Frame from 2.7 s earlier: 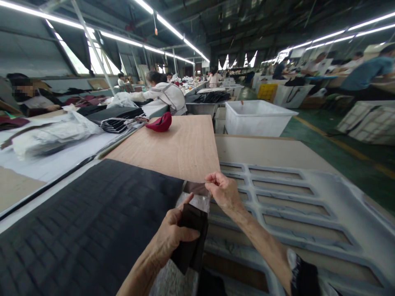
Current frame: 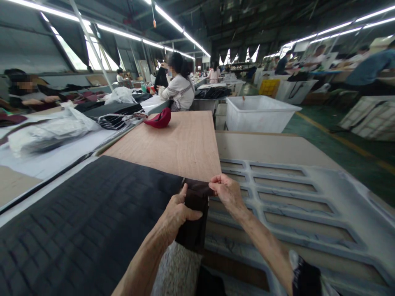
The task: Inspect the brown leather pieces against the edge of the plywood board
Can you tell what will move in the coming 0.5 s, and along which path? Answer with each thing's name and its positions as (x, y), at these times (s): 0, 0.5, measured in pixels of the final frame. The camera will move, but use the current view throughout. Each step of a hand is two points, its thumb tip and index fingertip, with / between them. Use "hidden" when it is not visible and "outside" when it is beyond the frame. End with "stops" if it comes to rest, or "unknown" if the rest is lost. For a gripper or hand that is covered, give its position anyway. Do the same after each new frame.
left hand: (203, 213)/(201, 195) (201, 211)/(195, 188)

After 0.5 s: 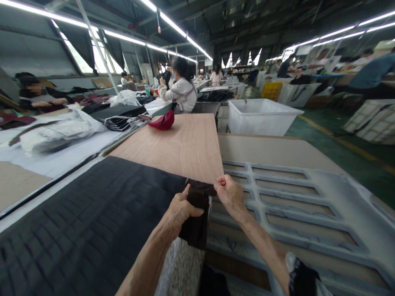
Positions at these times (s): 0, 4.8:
bunch of brown leather pieces: (196, 220) outside
left hand: (204, 210)/(198, 188) outside
right hand: (215, 179)/(218, 181) outside

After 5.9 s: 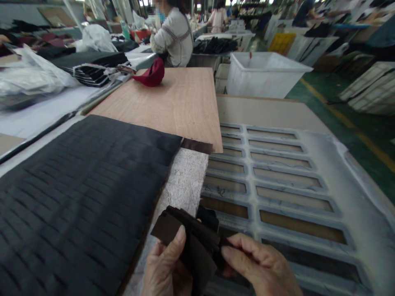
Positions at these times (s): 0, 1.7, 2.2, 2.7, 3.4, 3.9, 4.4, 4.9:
bunch of brown leather pieces: (190, 245) hidden hidden (186, 197) (199, 177) (195, 176) (193, 193) (180, 199)
brown leather strip: hidden (202, 169) (187, 150) (194, 150) stops
right hand: (222, 246)/(218, 257) (213, 163)/(212, 177) (200, 142)/(202, 152) (207, 143)/(209, 152) (210, 148)/(210, 155) (211, 149)/(213, 155) (216, 172)/(210, 189) (203, 191)/(207, 204)

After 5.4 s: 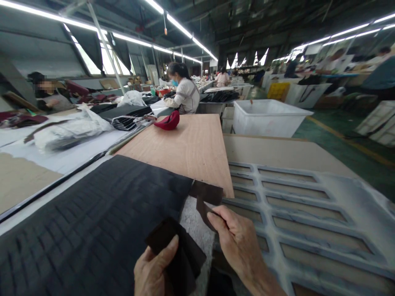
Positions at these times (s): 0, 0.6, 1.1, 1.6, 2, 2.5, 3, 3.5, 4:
bunch of brown leather pieces: (177, 251) (192, 239) (180, 240) (193, 225) (197, 224) (197, 224) (198, 225) (194, 248) (185, 264)
brown leather strip: (206, 211) (201, 198) (199, 196) (202, 200) (203, 200) (205, 202) (205, 201) (203, 204) (203, 204)
left hand: (176, 238)/(172, 232) (193, 221)/(191, 215) (179, 224)/(179, 214) (192, 211)/(189, 200) (197, 211)/(195, 201) (198, 212)/(196, 205) (198, 210)/(196, 204) (192, 228)/(187, 222) (184, 246)/(179, 239)
right hand: (211, 213)/(210, 222) (211, 195)/(213, 202) (204, 194)/(205, 202) (209, 195)/(210, 202) (211, 197)/(212, 203) (220, 200)/(221, 207) (219, 200)/(221, 205) (220, 214)/(216, 228) (202, 252)/(209, 265)

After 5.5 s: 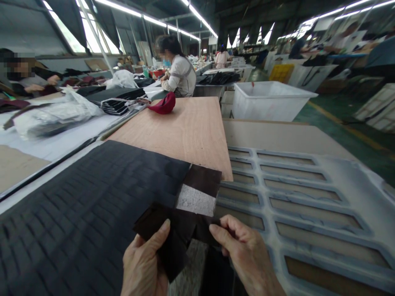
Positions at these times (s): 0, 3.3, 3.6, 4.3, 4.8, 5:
bunch of brown leather pieces: (167, 238) hidden (184, 241) (188, 209) (182, 221) (185, 219)
brown leather strip: (202, 228) (197, 184) (196, 186) (201, 192) stops
right hand: (214, 224)/(220, 239) (205, 178)/(205, 189) (204, 182)/(206, 188) (205, 185)/(207, 190) (208, 186)/(210, 191) (208, 186)/(210, 192)

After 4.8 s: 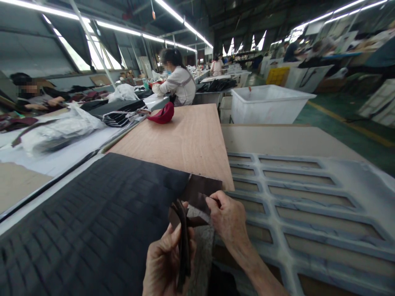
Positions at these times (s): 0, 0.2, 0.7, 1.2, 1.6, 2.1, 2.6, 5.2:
bunch of brown leather pieces: (181, 238) (184, 236) (181, 237) (190, 227) (186, 222) (187, 222) (183, 260) (186, 260)
left hand: (183, 227)/(180, 209) (186, 225)/(184, 208) (181, 227)/(179, 210) (190, 220)/(189, 205) (187, 218)/(187, 210) (187, 214)/(189, 208) (184, 247)/(182, 224) (186, 247)/(183, 226)
right hand: (209, 197)/(211, 203) (209, 197)/(211, 204) (210, 197)/(212, 204) (210, 197)/(212, 204) (215, 202)/(217, 209) (216, 203)/(219, 209) (230, 215)/(226, 219) (208, 209)/(208, 210)

